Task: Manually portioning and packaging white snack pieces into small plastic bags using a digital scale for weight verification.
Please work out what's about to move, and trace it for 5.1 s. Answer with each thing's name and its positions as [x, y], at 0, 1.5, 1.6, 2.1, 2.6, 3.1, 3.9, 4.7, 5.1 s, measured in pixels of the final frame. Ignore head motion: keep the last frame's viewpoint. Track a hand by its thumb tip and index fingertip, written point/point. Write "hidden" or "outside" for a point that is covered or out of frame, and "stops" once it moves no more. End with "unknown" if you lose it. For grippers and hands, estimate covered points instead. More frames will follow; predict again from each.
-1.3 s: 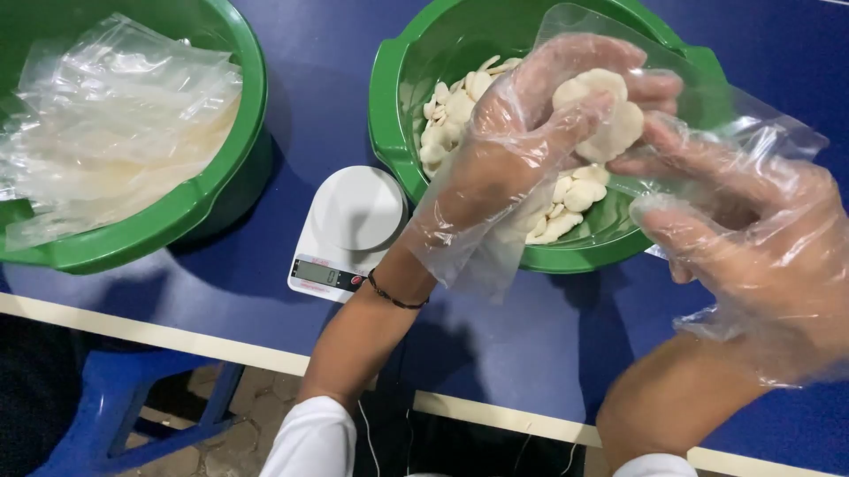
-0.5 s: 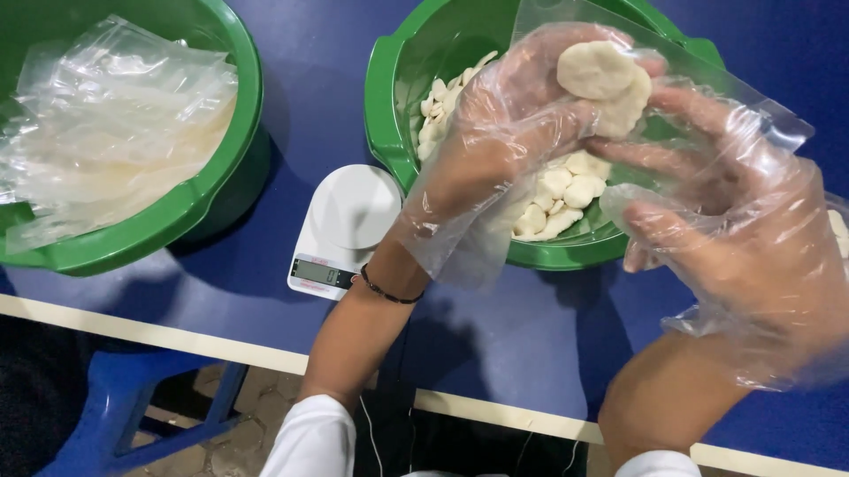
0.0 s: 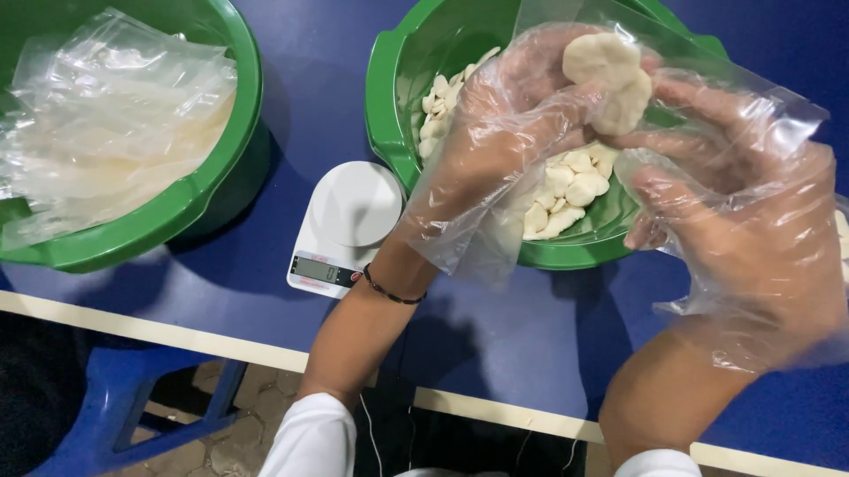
clear plastic zip bag: [663, 95] [641, 86] [642, 88] [639, 92] [614, 97] [626, 96] [639, 100] [638, 105] [625, 104]
overlapping white snack pieces: [608, 80] [594, 75] [593, 77] [592, 76] [581, 80] [550, 65] [551, 70] [543, 71] [543, 73]
left hand: [603, 91]/[611, 43] [585, 77]/[584, 36] [585, 80]/[582, 33] [615, 115]/[611, 48] [606, 118]/[604, 62] [596, 99]/[577, 57] [600, 107]/[564, 31] [593, 107]/[576, 91] [582, 114]/[581, 87]
right hand: [631, 173]/[656, 88] [616, 166]/[626, 97] [618, 171]/[626, 99] [610, 219]/[603, 121] [598, 210]/[581, 120] [644, 131]/[593, 85] [656, 131]/[626, 68] [643, 171]/[621, 109] [605, 227]/[603, 140]

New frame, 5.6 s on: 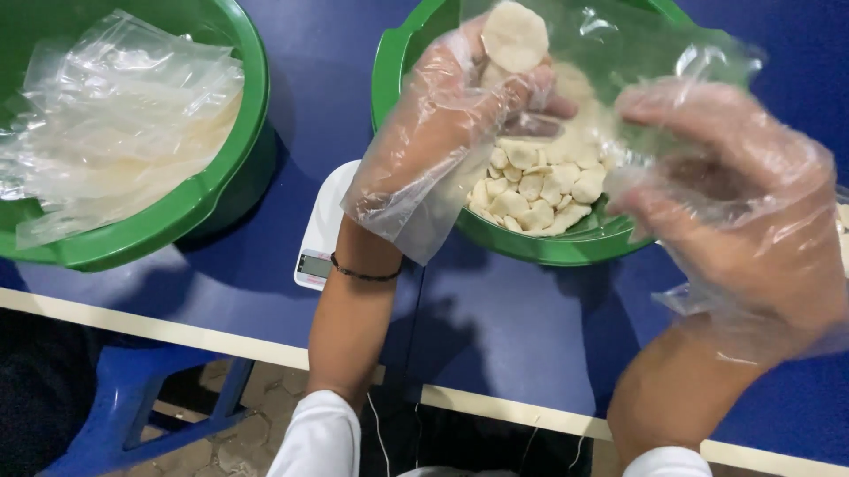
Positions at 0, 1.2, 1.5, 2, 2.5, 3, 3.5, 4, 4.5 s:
clear plastic zip bag: [604, 73] outside outside [519, 1] outside [579, 21] [608, 27] [609, 27] [612, 45]
overlapping white snack pieces: [513, 41] outside outside outside outside [485, 11] [517, 20] stops
white oval snack piece: hidden hidden hidden hidden [524, 102] [755, 38] [686, 56] [627, 24] [591, 34]
left hand: [546, 75]/[547, 48] outside [474, 6]/outside [480, 9]/outside [482, 6]/outside [531, 34]/[521, 6] [559, 48]/[556, 38] [555, 47]/[559, 35] [559, 54]/[565, 25]
right hand: [616, 184]/[630, 107] [476, 151]/[492, 163] [504, 142]/[500, 153] [496, 202]/[508, 198] [514, 121]/[523, 100] [754, 40]/[798, 24] [787, 33]/[752, 39] [684, 101]/[698, 34] [621, 146]/[650, 36]

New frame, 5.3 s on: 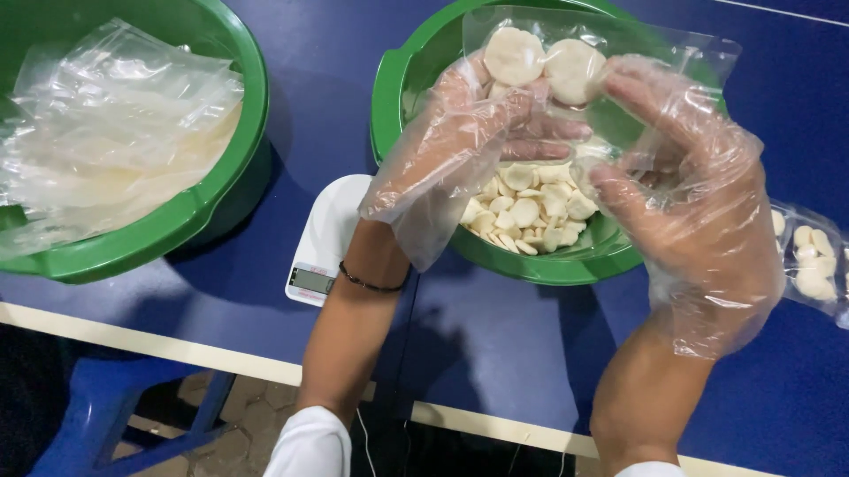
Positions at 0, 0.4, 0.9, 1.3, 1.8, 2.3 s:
clear plastic zip bag: [600, 82] [607, 89] [616, 95] [604, 91] [595, 93] [600, 98]
overlapping white snack pieces: [513, 58] [526, 63] [539, 70] [530, 65] [520, 68] [529, 74]
white oval snack piece: [574, 72] [580, 83] [591, 95] [581, 98] [564, 106] [565, 121]
left hand: [551, 95]/[565, 67] [557, 96]/[564, 63] [554, 105]/[572, 77] [540, 96]/[560, 72] [541, 93]/[550, 72] [569, 100]/[564, 84]
right hand: [588, 172]/[607, 85] [593, 177]/[608, 97] [606, 185]/[611, 113] [603, 142]/[610, 92] [597, 137]/[590, 93] [598, 155]/[587, 116]

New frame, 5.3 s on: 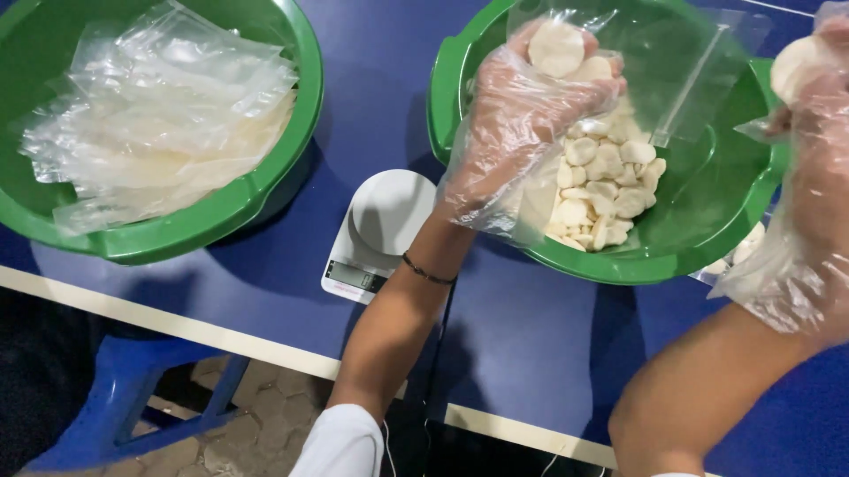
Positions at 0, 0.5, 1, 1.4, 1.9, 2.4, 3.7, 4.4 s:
clear plastic zip bag: [630, 69] [648, 79] [649, 73] [646, 64] [634, 81] [656, 82] [653, 74] [665, 85]
overlapping white snack pieces: [556, 49] [583, 57] [569, 54] [566, 53] [568, 60] [589, 60] [584, 54] [593, 62]
white oval snack piece: [593, 72] [623, 79] [607, 74] [606, 74] [603, 83] [630, 84] [624, 77] hidden
white round snack piece: [799, 70] [730, 94] [688, 96] [683, 90] [672, 108] [687, 76] [671, 53] [637, 68]
left hand: [620, 84]/[594, 47] [648, 99]/[624, 61] [628, 89]/[600, 52] [627, 91]/[600, 55] [624, 94]/[605, 65] [649, 99]/[628, 64] [644, 86]/[623, 59] [654, 104]/[629, 61]
right hand: [797, 89]/[790, 93] [749, 92]/[784, 90] [746, 101]/[709, 85] [736, 113]/[730, 88] [709, 165]/[685, 132] [698, 170]/[706, 82] [676, 133]/[710, 52] [657, 148]/[659, 88]

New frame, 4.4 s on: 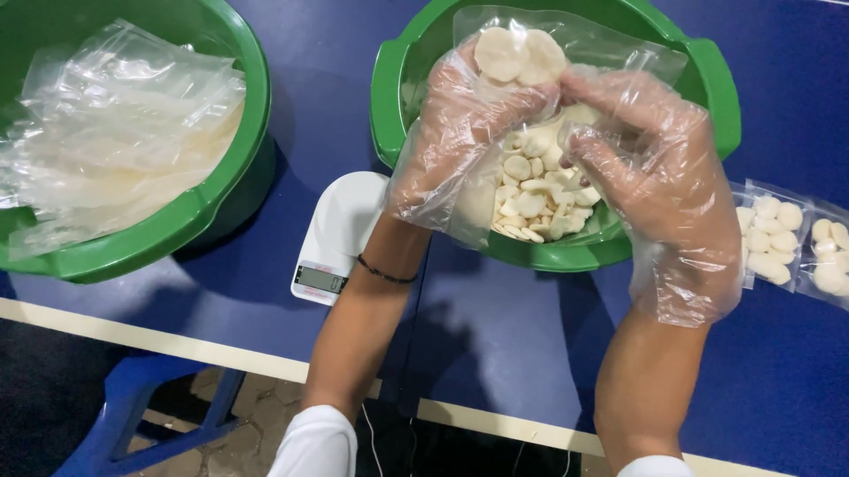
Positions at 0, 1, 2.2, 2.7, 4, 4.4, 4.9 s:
clear plastic zip bag: [568, 73] [585, 77] [515, 54] [519, 52] [511, 47] [523, 54] [535, 60]
overlapping white snack pieces: [500, 54] [513, 62] [449, 42] [451, 41] [448, 39] [451, 38] [462, 42]
white round snack piece: [540, 58] [553, 69] [484, 41] [486, 40] [486, 39] [491, 39] [502, 45]
white oval snack piece: hidden hidden hidden hidden hidden [672, 87] [604, 80]
left hand: [558, 92]/[538, 51] [576, 109]/[560, 61] [509, 64]/[485, 42] [509, 70]/[486, 45] [514, 71]/[482, 41] [519, 83]/[486, 23] [537, 85]/[519, 57]
right hand: [564, 135]/[562, 76] [582, 156]/[580, 86] [510, 199]/[524, 210] [514, 224]/[556, 224] [515, 197]/[503, 173] [675, 78]/[720, 72] [623, 69]/[639, 66]

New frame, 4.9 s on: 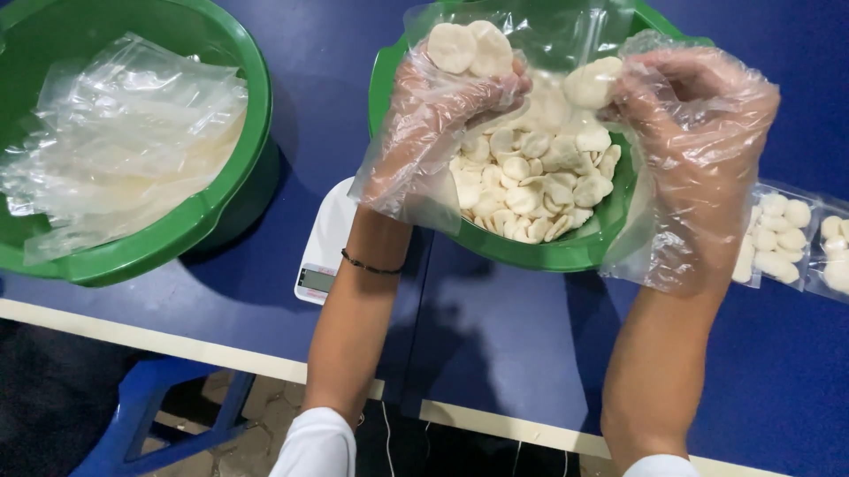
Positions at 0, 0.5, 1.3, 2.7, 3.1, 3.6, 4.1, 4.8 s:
clear plastic zip bag: [524, 64] [514, 58] [540, 71] [545, 74] [544, 75] [544, 73] [544, 71] [547, 77]
overlapping white snack pieces: [451, 48] [445, 45] [471, 55] [479, 56] [476, 58] [478, 55] [477, 52] [479, 61]
white round snack piece: [490, 50] [484, 45] [509, 60] [517, 60] [515, 66] [517, 62] [517, 56] [519, 66]
white oval snack piece: [593, 82] [538, 65] [550, 93] [548, 100] [547, 105] [549, 98] [556, 93] [554, 102]
left hand: [525, 88]/[507, 62] [511, 78]/[496, 45] [515, 96]/[505, 48] [526, 91]/[513, 43] [539, 103]/[515, 53] [529, 95]/[507, 43] [531, 91]/[513, 41] [548, 101]/[516, 54]
right hand: [611, 71]/[628, 68] [597, 88]/[572, 113] [550, 110]/[562, 62] [553, 94]/[566, 112] [561, 103]/[559, 115] [555, 92]/[569, 99] [569, 96]/[573, 104] [571, 112]/[558, 112]

